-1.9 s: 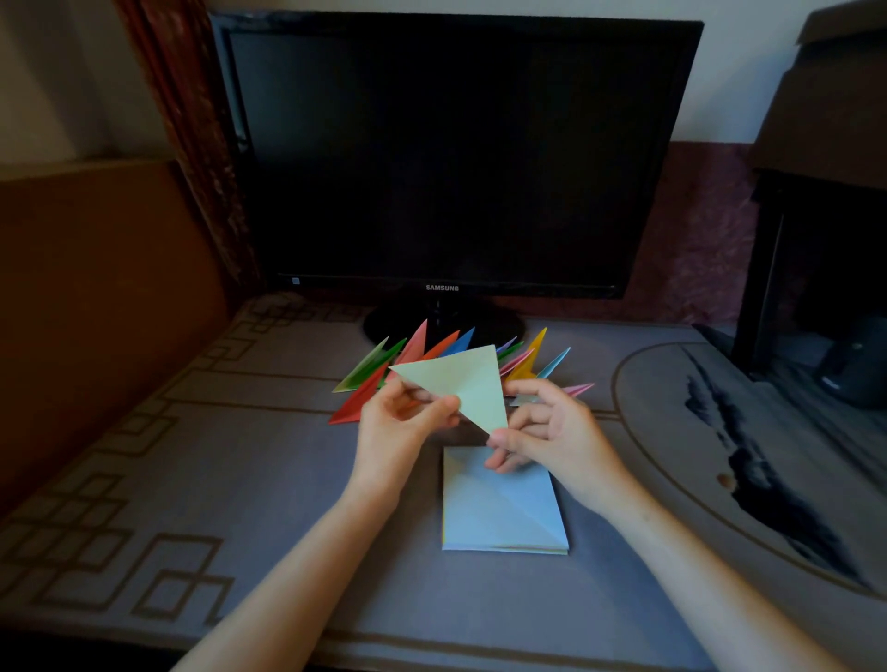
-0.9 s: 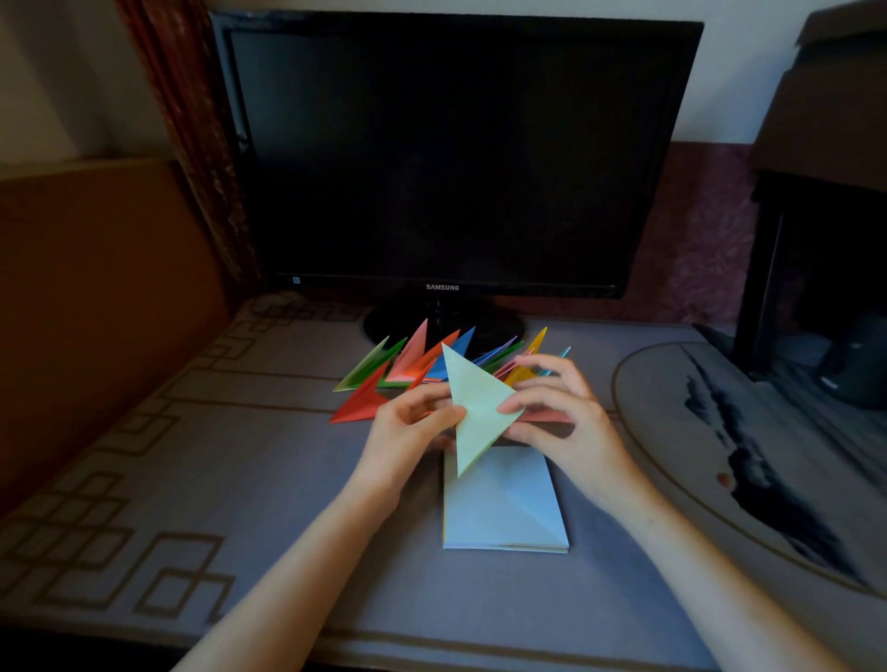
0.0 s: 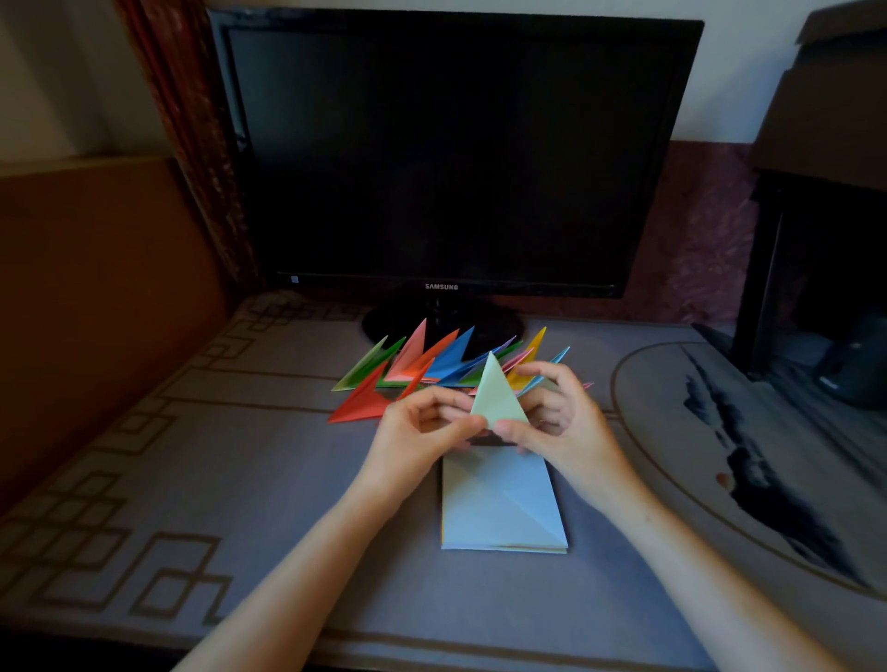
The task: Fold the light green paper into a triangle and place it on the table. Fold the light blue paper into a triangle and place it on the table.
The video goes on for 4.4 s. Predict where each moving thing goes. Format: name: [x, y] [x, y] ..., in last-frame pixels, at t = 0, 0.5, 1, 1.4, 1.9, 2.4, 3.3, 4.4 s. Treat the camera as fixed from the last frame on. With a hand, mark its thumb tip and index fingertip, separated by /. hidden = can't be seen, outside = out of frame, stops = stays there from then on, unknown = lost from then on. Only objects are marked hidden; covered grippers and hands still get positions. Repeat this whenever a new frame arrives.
light green paper: [496, 396] [500, 410] [485, 433] [490, 414] [458, 398] [424, 403] [428, 379] [428, 379]
light blue paper: [500, 499] [500, 499] [500, 499] [500, 499] [500, 499] [500, 499] [507, 486] [480, 416]
left hand: [482, 423]/[478, 410] [474, 414]/[477, 405] [471, 410]/[483, 397] [477, 426]/[468, 393] [443, 414]/[444, 396] [403, 412]/[405, 396] [474, 425]/[477, 416] [455, 407]/[461, 380]
right hand: [492, 428]/[512, 378] [485, 446]/[490, 385] [504, 408]/[504, 377] [517, 408]/[515, 403] [518, 404]/[505, 403] [512, 412]/[500, 417] [494, 458]/[494, 437] [505, 441]/[491, 426]

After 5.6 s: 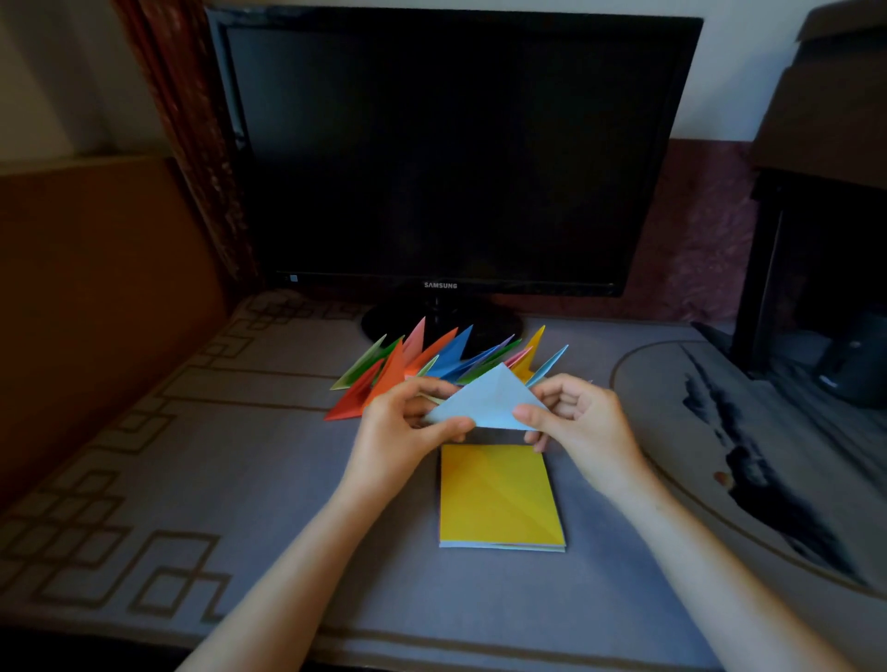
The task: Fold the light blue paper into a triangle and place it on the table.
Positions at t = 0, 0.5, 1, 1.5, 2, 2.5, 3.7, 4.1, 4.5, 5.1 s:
light blue paper: [493, 402] [503, 392] [480, 402] [489, 411] [477, 395] [472, 418] [495, 396] [491, 396] [481, 428] [492, 421]
left hand: [471, 426]/[458, 398] [444, 397]/[445, 360] [479, 419]/[452, 374] [485, 425]/[462, 379] [462, 406]/[423, 359] [456, 403]/[438, 369] [481, 427]/[475, 409] [468, 413]/[471, 401] [467, 408]/[480, 397] [495, 447]/[490, 424]
right hand: [512, 411]/[522, 407] [521, 405]/[530, 399] [489, 422]/[497, 404] [485, 439]/[487, 408] [494, 441]/[482, 388] [524, 422]/[486, 400] [487, 430]/[494, 410] [489, 427]/[486, 423] [493, 413]/[490, 397] [499, 413]/[507, 420]

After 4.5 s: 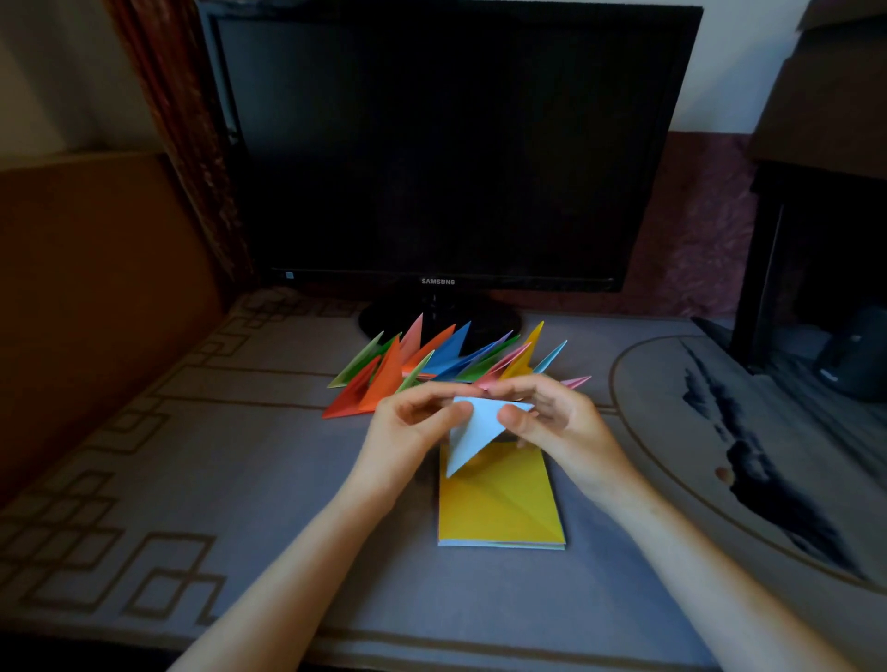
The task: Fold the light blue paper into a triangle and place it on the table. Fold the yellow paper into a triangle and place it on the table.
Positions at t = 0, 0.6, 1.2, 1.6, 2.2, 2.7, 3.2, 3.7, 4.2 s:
light blue paper: [480, 425] [493, 419] [484, 417] [486, 414] [471, 414] [474, 399] [422, 394] [441, 398] [441, 398]
left hand: [465, 406]/[478, 394] [494, 444]/[489, 421] [476, 429]/[458, 423] [459, 427]/[455, 417] [460, 418]/[436, 422] [388, 377]/[404, 403] [395, 382]/[414, 398] [437, 401]/[444, 423] [447, 406]/[449, 429]
right hand: [491, 410]/[488, 394] [498, 410]/[505, 417] [504, 416]/[502, 428] [508, 415]/[496, 413] [507, 411]/[509, 411] [517, 381]/[514, 387] [454, 353]/[474, 378] [481, 461]/[487, 422] [491, 448]/[506, 441]

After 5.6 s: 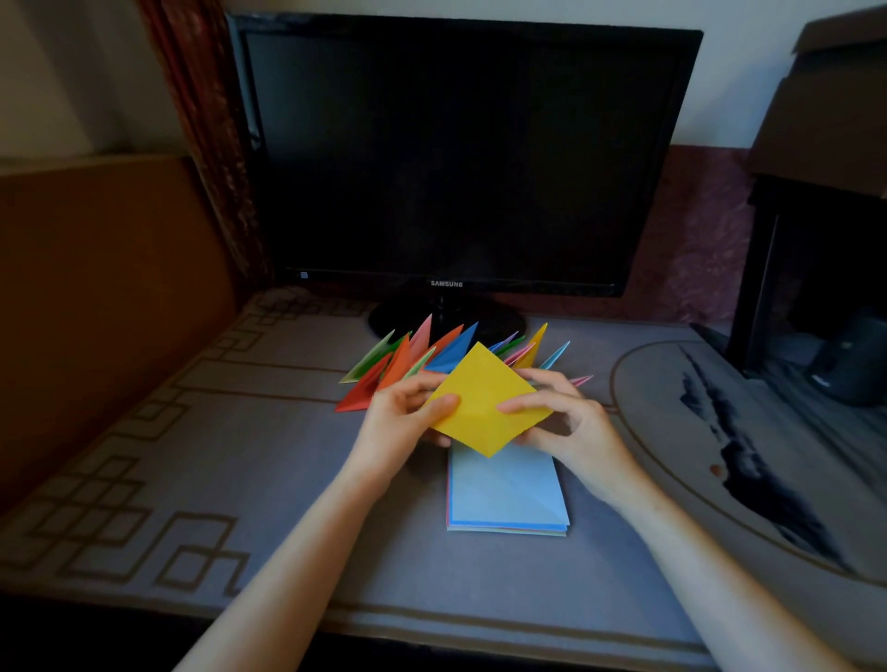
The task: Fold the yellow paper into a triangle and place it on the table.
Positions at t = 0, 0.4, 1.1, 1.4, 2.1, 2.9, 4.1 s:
yellow paper: [484, 400] [498, 396] [504, 400] [507, 409] [505, 410] [475, 395] [498, 394]
left hand: [455, 397]/[463, 386] [486, 412]/[477, 384] [497, 426]/[476, 369] [484, 416]/[471, 377] [487, 423]/[477, 410] [455, 389]/[457, 391] [484, 417]/[481, 404]
right hand: [502, 440]/[496, 410] [512, 414]/[517, 399] [503, 418]/[510, 407] [495, 424]/[498, 403] [492, 427]/[494, 404] [537, 378]/[522, 366] [495, 426]/[514, 384]

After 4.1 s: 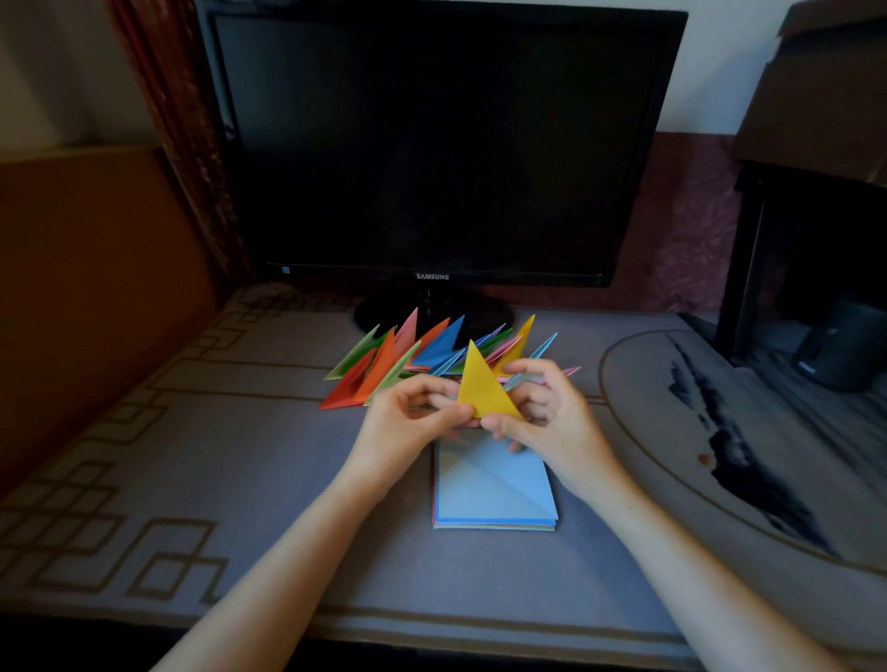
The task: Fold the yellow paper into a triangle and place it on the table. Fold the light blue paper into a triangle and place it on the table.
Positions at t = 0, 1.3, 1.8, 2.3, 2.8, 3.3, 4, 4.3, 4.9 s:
yellow paper: [484, 388] [478, 433] [494, 411] [512, 392] [482, 418] [463, 406] [457, 410] [454, 386] [447, 396]
left hand: [470, 412]/[467, 399] [475, 411]/[484, 391] [475, 417]/[463, 382] [446, 394]/[449, 377] [475, 411]/[474, 403] [454, 391]/[455, 388] [452, 395]/[452, 390] [397, 374]/[418, 382] [408, 378]/[429, 389]
right hand: [481, 420]/[500, 377] [484, 408]/[484, 393] [505, 391]/[506, 394] [534, 376]/[533, 378] [487, 397]/[491, 401] [496, 411]/[497, 402] [495, 413]/[495, 397] [492, 387]/[488, 381] [485, 391]/[490, 398]

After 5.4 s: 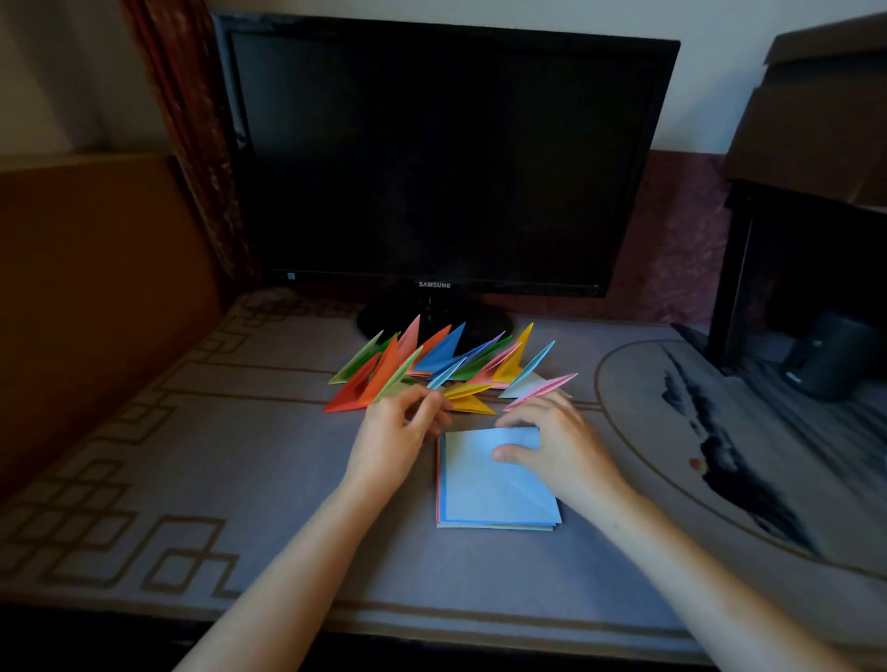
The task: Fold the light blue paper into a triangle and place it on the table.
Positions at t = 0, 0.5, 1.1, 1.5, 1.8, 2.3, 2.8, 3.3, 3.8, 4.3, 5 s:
light blue paper: [498, 475] [492, 436] [474, 407] [477, 396] [485, 405] [489, 413] [503, 401] [512, 387] [476, 387] [455, 385] [472, 393]
left hand: [436, 392]/[450, 411] [476, 416]/[467, 390] [453, 400]/[448, 382] [454, 398]/[463, 396] [482, 426]/[472, 402] [486, 433]/[469, 421] [456, 406]/[446, 396] [465, 394]/[453, 359] [464, 403]/[438, 360] [438, 388]/[420, 364] [459, 401]/[458, 388]
right hand: [488, 449]/[492, 426] [505, 404]/[518, 405] [496, 461]/[495, 378] [499, 418]/[500, 415] [498, 414]/[510, 396] [485, 430]/[490, 418] [499, 419]/[507, 414] [508, 408]/[510, 401] [484, 422]/[489, 406] [517, 389]/[505, 384] [501, 416]/[493, 405]

